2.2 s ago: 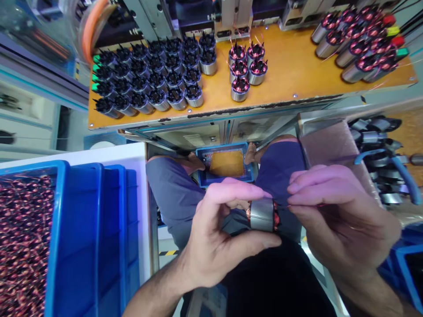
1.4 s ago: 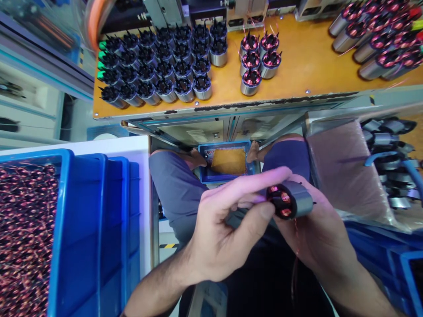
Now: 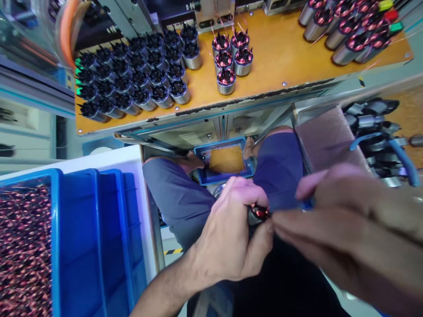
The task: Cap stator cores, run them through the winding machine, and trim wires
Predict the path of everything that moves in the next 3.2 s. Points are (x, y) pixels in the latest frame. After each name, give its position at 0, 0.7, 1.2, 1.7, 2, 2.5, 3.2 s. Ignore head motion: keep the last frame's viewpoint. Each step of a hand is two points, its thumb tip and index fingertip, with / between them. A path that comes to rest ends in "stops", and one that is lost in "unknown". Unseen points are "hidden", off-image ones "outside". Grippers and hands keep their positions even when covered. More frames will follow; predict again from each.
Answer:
copper-wound stator core: (258, 213) (251, 73) (247, 73) (243, 73) stops
copper-wound stator core: (318, 26) (318, 26) (323, 12) (334, 49) (279, 160) (248, 210) (247, 207)
left hand: (270, 220)/(268, 209) (256, 79)/(248, 78) (315, 4)/(318, 9) (350, 50)/outside (300, 164)/(326, 132) (274, 239)/(248, 210) (259, 227)/(254, 196)
right hand: (275, 218)/(287, 229) (258, 210)/(262, 214) unknown

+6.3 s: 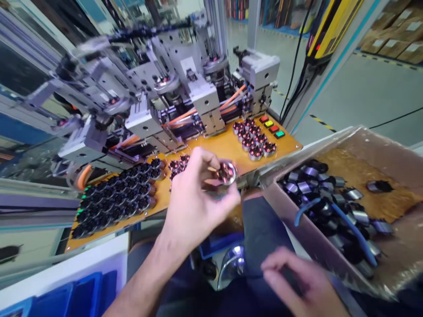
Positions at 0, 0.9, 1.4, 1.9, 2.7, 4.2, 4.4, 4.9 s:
copper-wound stator core: (226, 173) outside outside outside outside (201, 166) stops
copper-wound stator core: (255, 153) (255, 153) (255, 153) (255, 153) (255, 153) (255, 150) (248, 173) (201, 301)
left hand: (235, 182)/(229, 167) outside outside outside outside (256, 157)/(253, 150) (255, 182)/(251, 173) outside/(209, 289)
right hand: (263, 267)/(262, 277) (237, 251)/(245, 256) outside outside outside (244, 300)/(237, 288) (249, 274)/(247, 277) (227, 272)/(227, 282)

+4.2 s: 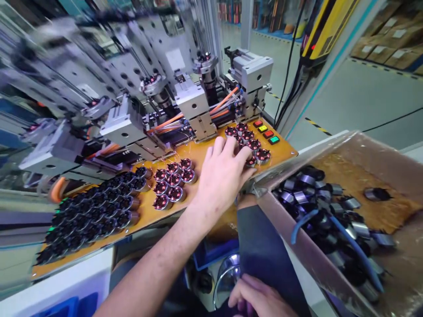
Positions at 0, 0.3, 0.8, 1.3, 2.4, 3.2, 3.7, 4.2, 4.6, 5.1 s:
copper-wound stator core: (249, 159) (241, 189) outside outside outside outside (187, 192) (192, 190) stops
copper-wound stator core: (262, 157) (262, 157) (262, 157) (262, 157) (262, 157) (262, 157) (262, 157) (263, 155) (247, 228) outside
left hand: (250, 167)/(247, 160) (248, 198)/(243, 190) outside outside outside outside (195, 192)/(190, 185) (261, 158)/(262, 155) (255, 240)/(250, 214) outside
right hand: outside/(232, 315) (243, 303)/(241, 307) (216, 310)/outside outside outside outside unknown

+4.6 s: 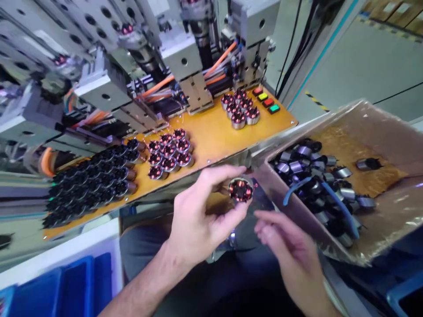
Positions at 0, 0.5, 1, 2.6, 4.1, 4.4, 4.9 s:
copper-wound stator core: (241, 189) (192, 296) outside outside (193, 133) (194, 135) (195, 138)
copper-wound stator core: (238, 120) (238, 120) (238, 120) (238, 120) (238, 120) (238, 117) (207, 240)
left hand: (248, 200)/(244, 174) (198, 314)/(189, 289) outside outside (206, 132)/(200, 124) (239, 125)/(239, 120) (214, 242)/(213, 237)
right hand: (261, 226)/(250, 218) (200, 286)/(205, 290) outside outside unknown

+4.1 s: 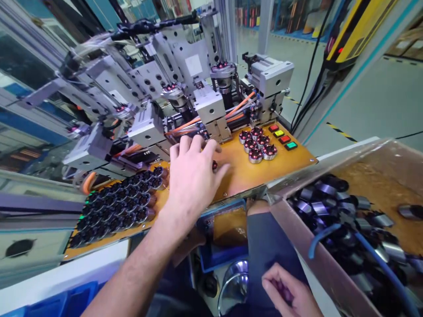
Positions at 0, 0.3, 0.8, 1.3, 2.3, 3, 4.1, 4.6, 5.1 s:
copper-wound stator core: (255, 155) (257, 152) (227, 293) outside outside outside (213, 202) (216, 189) (218, 180)
copper-wound stator core: (270, 151) (270, 151) (270, 151) (270, 151) (270, 151) (270, 151) (270, 151) (270, 150) (266, 205)
left hand: (226, 164)/(220, 157) (258, 159)/(258, 155) (232, 295)/(233, 292) outside outside outside (218, 210)/(211, 204) (261, 163)/(265, 159) (272, 214)/(273, 199)

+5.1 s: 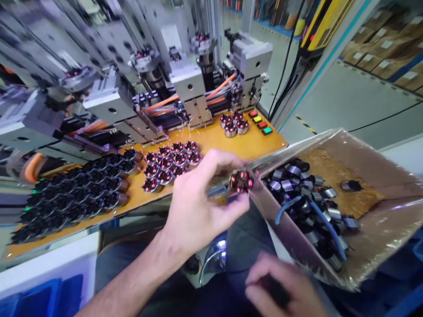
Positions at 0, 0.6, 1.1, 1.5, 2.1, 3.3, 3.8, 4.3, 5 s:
copper-wound stator core: (241, 181) outside outside outside outside (195, 177) hidden hidden (190, 179)
copper-wound stator core: (230, 129) (230, 129) (230, 129) (230, 129) (230, 129) (230, 129) (230, 127) (229, 138) outside
left hand: (245, 187)/(246, 172) outside outside outside outside (197, 182)/(193, 178) (222, 135)/(224, 134) (233, 153)/(233, 148) outside
right hand: (244, 282)/(245, 289) (229, 243)/(231, 249) outside outside (213, 296)/(218, 308) (223, 279)/(229, 292) unknown

